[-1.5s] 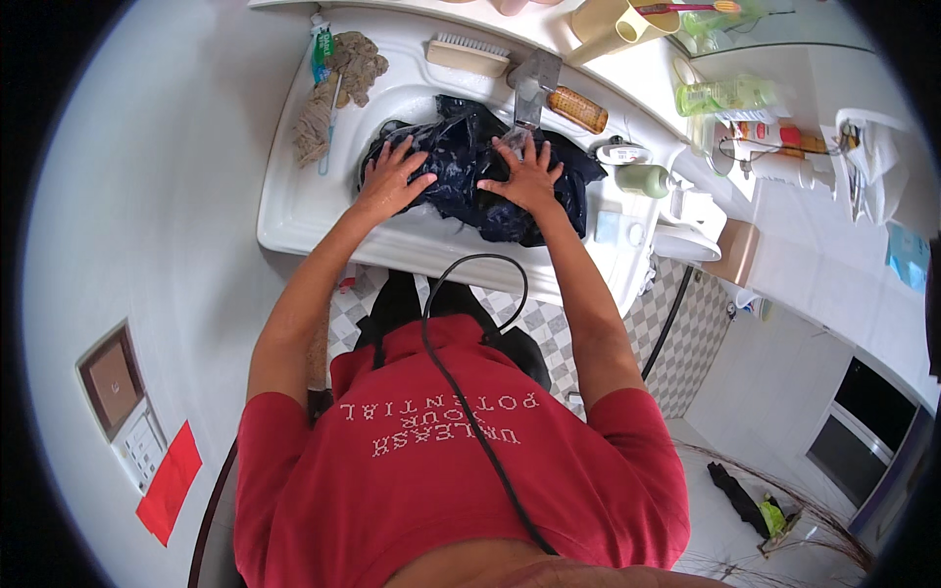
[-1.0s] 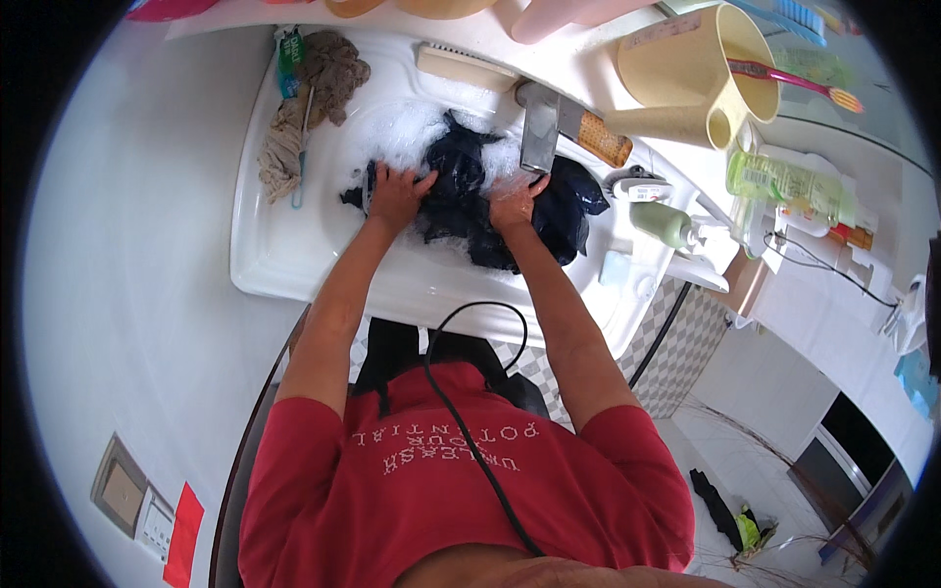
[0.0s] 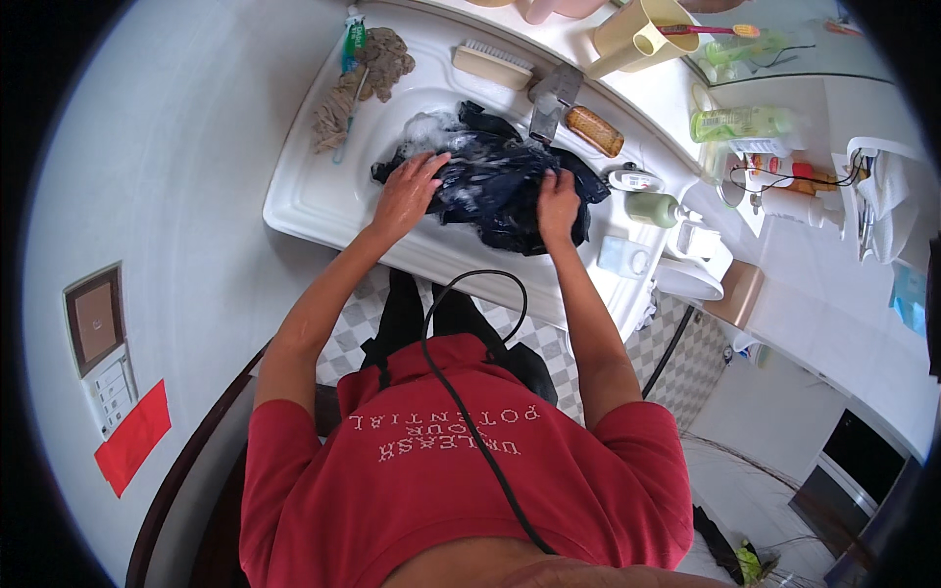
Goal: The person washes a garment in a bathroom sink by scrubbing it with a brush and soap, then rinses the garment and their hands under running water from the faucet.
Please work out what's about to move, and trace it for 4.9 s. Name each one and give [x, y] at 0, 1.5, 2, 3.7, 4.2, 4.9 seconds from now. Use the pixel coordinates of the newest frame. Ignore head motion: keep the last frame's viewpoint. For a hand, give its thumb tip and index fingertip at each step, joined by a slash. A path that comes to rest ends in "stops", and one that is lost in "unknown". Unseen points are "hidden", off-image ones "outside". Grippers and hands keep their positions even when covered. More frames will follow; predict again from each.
dark navy garment: [493, 184] [493, 183] [483, 178] [483, 137] [442, 157] [383, 145]
left hand: [438, 183]/[448, 160] [461, 209]/[442, 157] [483, 191]/[435, 125] [377, 68]/[425, 51] [439, 247]/[412, 168] [391, 183]/[386, 145]
right hand: [550, 171]/[555, 175] [487, 184]/[493, 176] [455, 132]/[462, 131] [667, 107]/[642, 106] [457, 147]/[482, 136] [446, 226]/[497, 152]

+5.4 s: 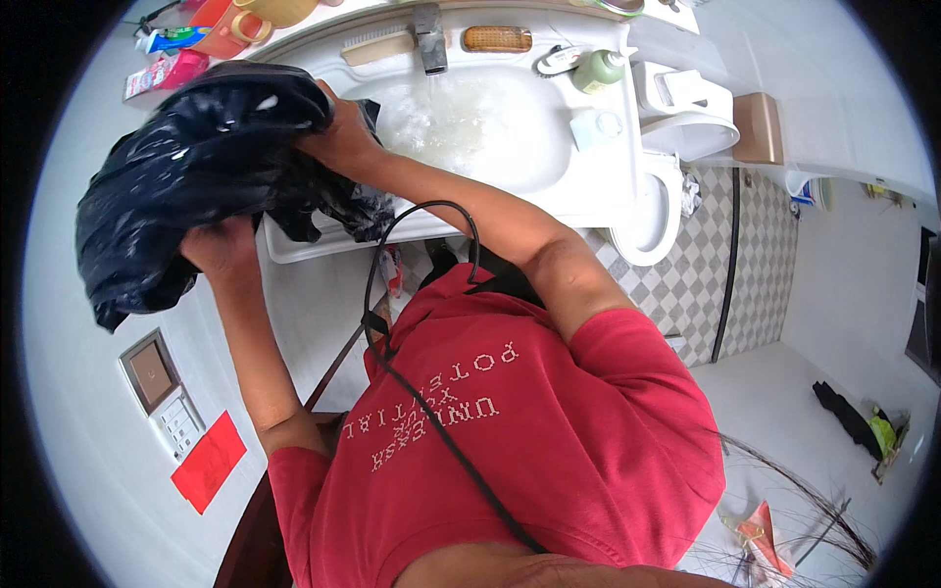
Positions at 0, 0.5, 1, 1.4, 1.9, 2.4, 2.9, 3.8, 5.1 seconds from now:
dark navy garment: [221, 159] [308, 200] [311, 212] [319, 217] [326, 216] [322, 212] [321, 213] [323, 206] [339, 192]
chrome faucet lever: [426, 22] [420, 30] [419, 43] stops
left hand: [178, 192]/[191, 159] [280, 224]/[276, 208] [286, 254]/[272, 241] [287, 268]/[271, 254] [290, 268]/[278, 251] [286, 254]/[286, 237] [293, 244]/[291, 231] [307, 231]/[293, 220] [321, 194]/[317, 191]
right hand: [289, 145]/[296, 94] [405, 59]/[406, 29] [459, 150]/[451, 145] [452, 134]/[455, 136] [451, 146]/[456, 145] [475, 166]/[477, 165] [489, 189]/[504, 190] [519, 188]/[526, 190] [508, 181]/[516, 182]

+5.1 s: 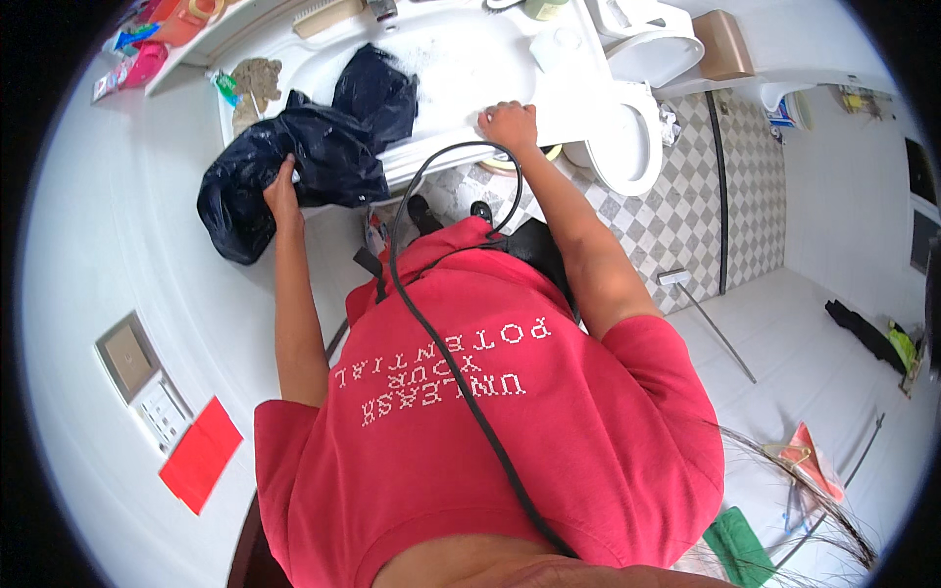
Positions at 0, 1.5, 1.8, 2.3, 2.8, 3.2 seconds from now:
left hand: [294, 156]/[290, 157] [367, 273]/[358, 262] [373, 313]/[368, 307] [382, 298]/[374, 291] [388, 300]/[382, 294] [391, 298]/[386, 293]

